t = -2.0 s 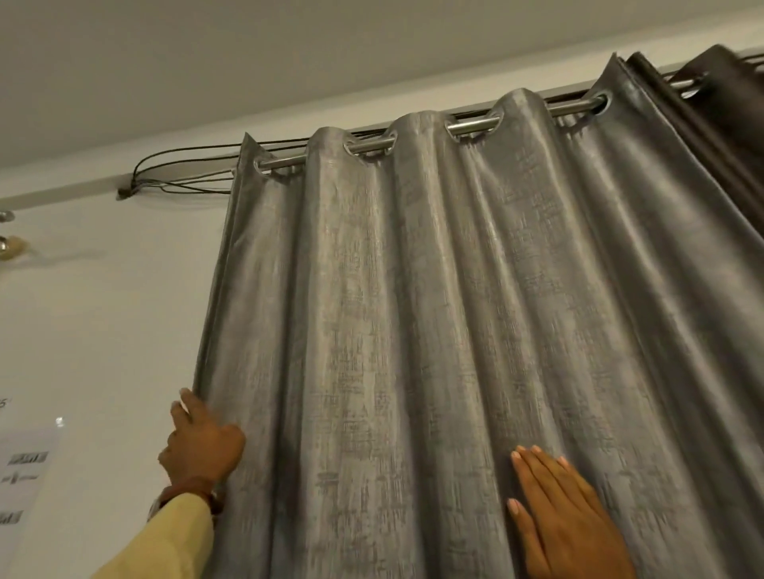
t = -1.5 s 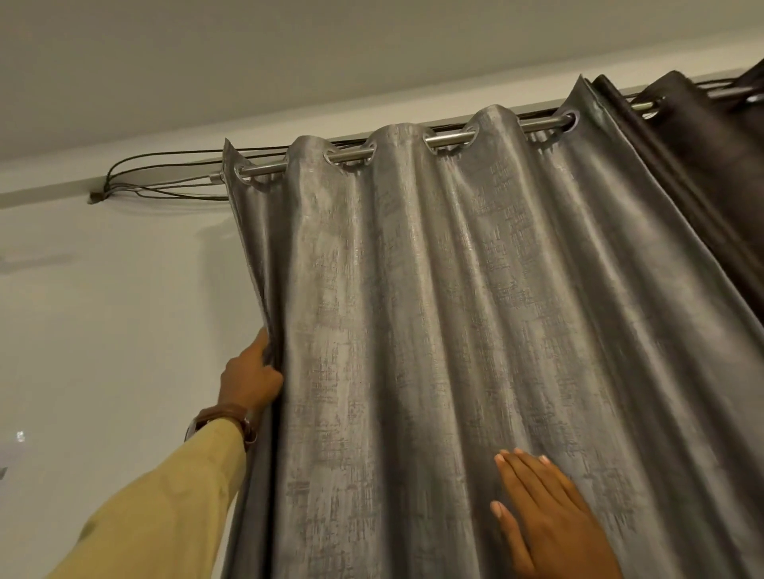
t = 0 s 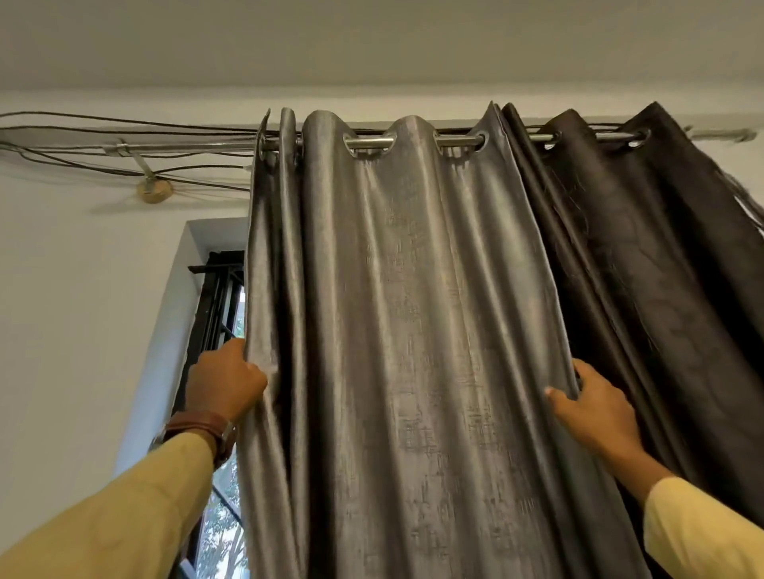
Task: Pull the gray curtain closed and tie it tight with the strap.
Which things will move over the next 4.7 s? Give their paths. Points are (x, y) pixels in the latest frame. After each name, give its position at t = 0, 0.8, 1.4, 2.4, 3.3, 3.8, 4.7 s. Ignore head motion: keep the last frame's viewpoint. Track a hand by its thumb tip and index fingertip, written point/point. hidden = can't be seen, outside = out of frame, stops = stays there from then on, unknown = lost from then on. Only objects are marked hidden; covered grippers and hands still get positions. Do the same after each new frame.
gray curtain: (412, 352) (328, 354) (228, 356) (292, 493) outside outside outside
left hand: (245, 366)/(245, 349) (208, 384)/(218, 375) (192, 374)/(198, 377) (187, 567)/(193, 495) outside outside outside
right hand: (545, 387)/(565, 361) (391, 357)/(380, 354) (209, 348)/(198, 341) (355, 426)/(351, 364) outside outside outside

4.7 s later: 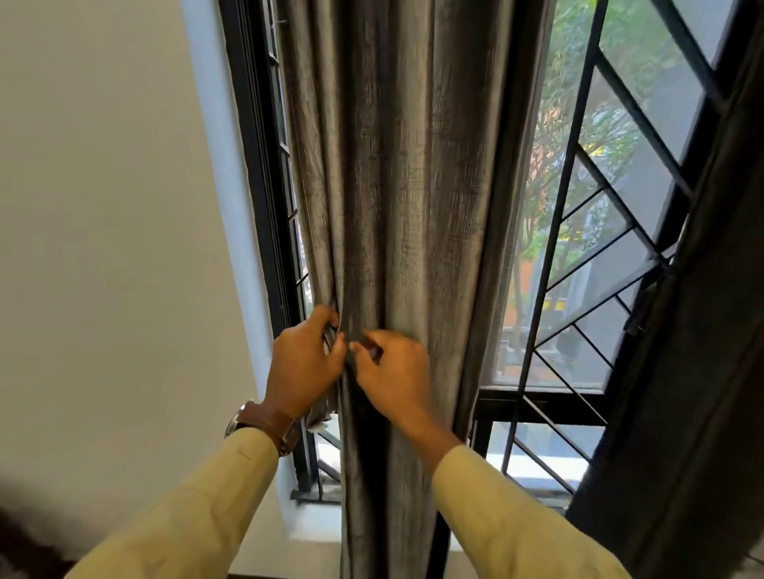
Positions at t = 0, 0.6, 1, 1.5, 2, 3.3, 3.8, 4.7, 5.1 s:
gray curtain: (403, 286) (421, 282) (426, 277) (418, 276) (415, 275) (433, 263) (448, 259) stops
left hand: (342, 334)/(337, 328) (358, 331)/(330, 276) (360, 303)/(352, 334) (349, 309)/(341, 341) (352, 311)/(354, 346) (365, 307)/(361, 332) (379, 304)/(372, 324) (386, 306)/(381, 330) (387, 305)/(384, 332)
right hand: (354, 341)/(354, 349) (359, 326)/(351, 329) (363, 332)/(362, 356) (389, 334)/(394, 350) (356, 336)/(348, 346) (457, 310)/(455, 324) (413, 324)/(410, 344) (389, 321)/(378, 341) (389, 333)/(380, 346)

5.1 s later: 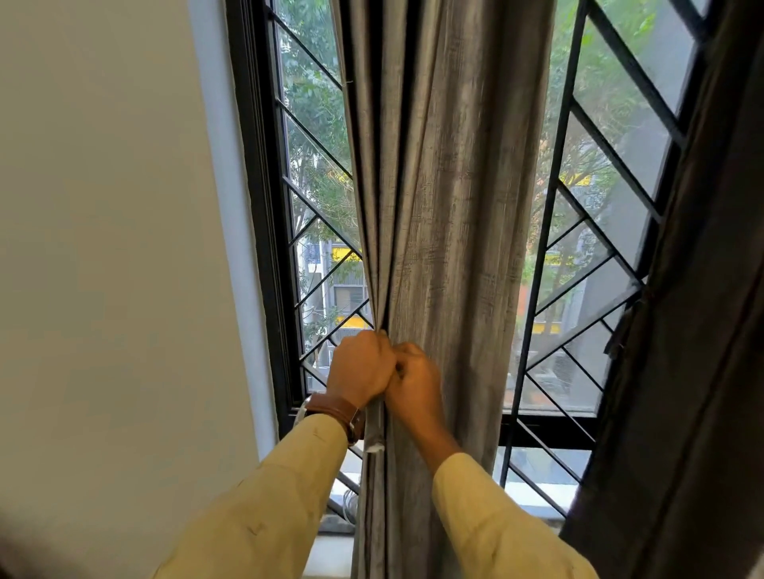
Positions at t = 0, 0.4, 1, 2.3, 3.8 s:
gray curtain: (439, 286) (442, 286) (437, 290) (407, 291) (402, 297)
right hand: (384, 356)/(374, 368) (379, 353)/(375, 376) (481, 324)/(499, 314) (390, 352)/(375, 353) (424, 346)/(430, 365)

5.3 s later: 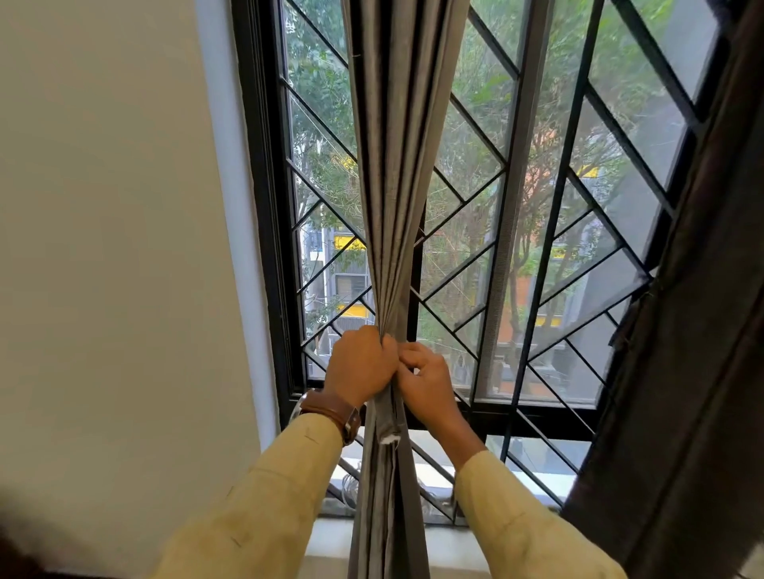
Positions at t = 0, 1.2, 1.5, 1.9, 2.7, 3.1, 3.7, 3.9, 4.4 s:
right hand: (390, 356)/(376, 359) (415, 332)/(416, 345) (421, 338)/(425, 355) (395, 343)/(388, 346) (388, 358)/(379, 363) (388, 363)/(384, 361) (409, 343)/(406, 334) (404, 335)/(410, 317) (421, 334)/(418, 344)

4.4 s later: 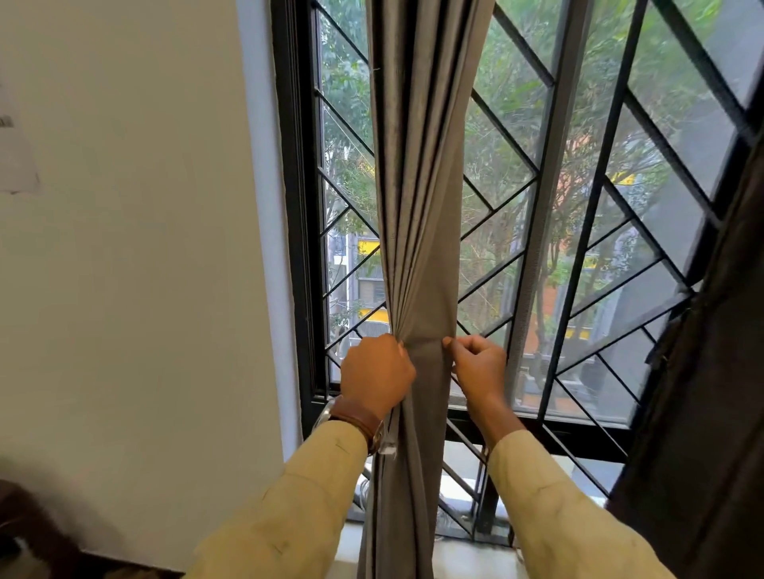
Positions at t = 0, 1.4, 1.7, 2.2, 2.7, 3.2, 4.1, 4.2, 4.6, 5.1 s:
gray curtain: (420, 286) (408, 284) (404, 289) (409, 292) (401, 289) (402, 285) (399, 287) (398, 289) (391, 293) (390, 294)
gray fabric tie strap: (388, 437) (388, 437) (388, 437) (388, 437) (388, 437) (388, 437) (388, 437) (388, 437) (388, 437) (428, 343)
left hand: (402, 337)/(391, 349) (409, 340)/(400, 348) (406, 343)/(400, 351) (396, 336)/(387, 345) (405, 333)/(394, 346) (409, 329)/(402, 352) (403, 335)/(399, 345) (402, 334)/(400, 341) (397, 339)/(397, 337) (404, 331)/(389, 330)
right hand: (446, 343)/(443, 352) (418, 345)/(413, 329) (401, 328)/(399, 309) (429, 330)/(424, 334) (405, 344)/(397, 345) (410, 350)/(398, 354) (411, 359)/(398, 364) (423, 345)/(411, 327) (405, 337)/(381, 343) (409, 326)/(417, 342)

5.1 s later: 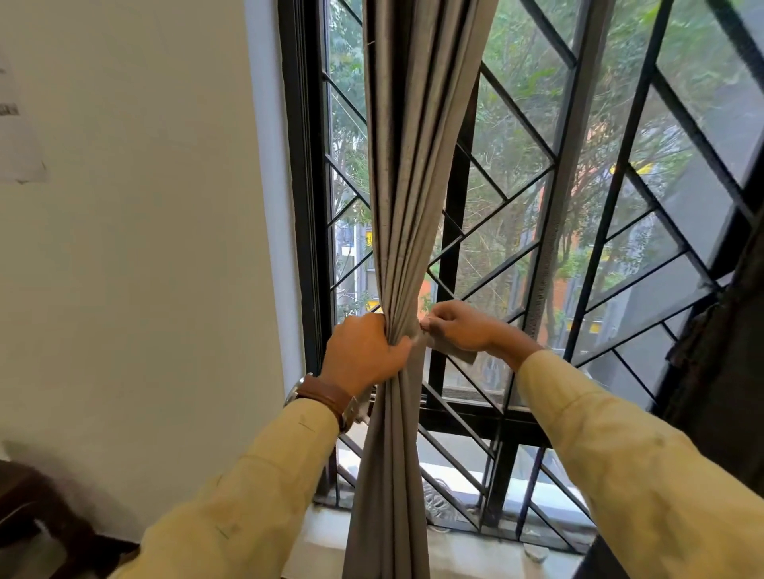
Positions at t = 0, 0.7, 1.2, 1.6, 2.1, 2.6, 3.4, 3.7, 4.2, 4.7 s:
gray curtain: (400, 286) (407, 286) (409, 289) (414, 286) (426, 273) (420, 281) (413, 279) stops
gray fabric tie strap: (444, 343) (458, 336) (444, 376) (423, 381) (444, 392) (446, 415) (444, 388) (440, 384) (423, 378) (414, 361)
left hand: (414, 325)/(398, 324) (410, 333)/(377, 340) (408, 328)/(383, 329) (422, 324)/(393, 313) (457, 316)/(424, 326) (446, 333)/(435, 330) (424, 336)/(419, 343) (424, 350)/(415, 359) (412, 340)/(411, 352) (417, 354)/(413, 353)
right hand: (419, 320)/(427, 336) (457, 325)/(461, 345) (425, 341)/(418, 358) (414, 349)/(396, 352) (428, 346)/(419, 363) (426, 365)/(420, 381) (411, 382)/(427, 377) (425, 383)/(425, 384) (426, 363)/(427, 356) (429, 310)/(428, 315)

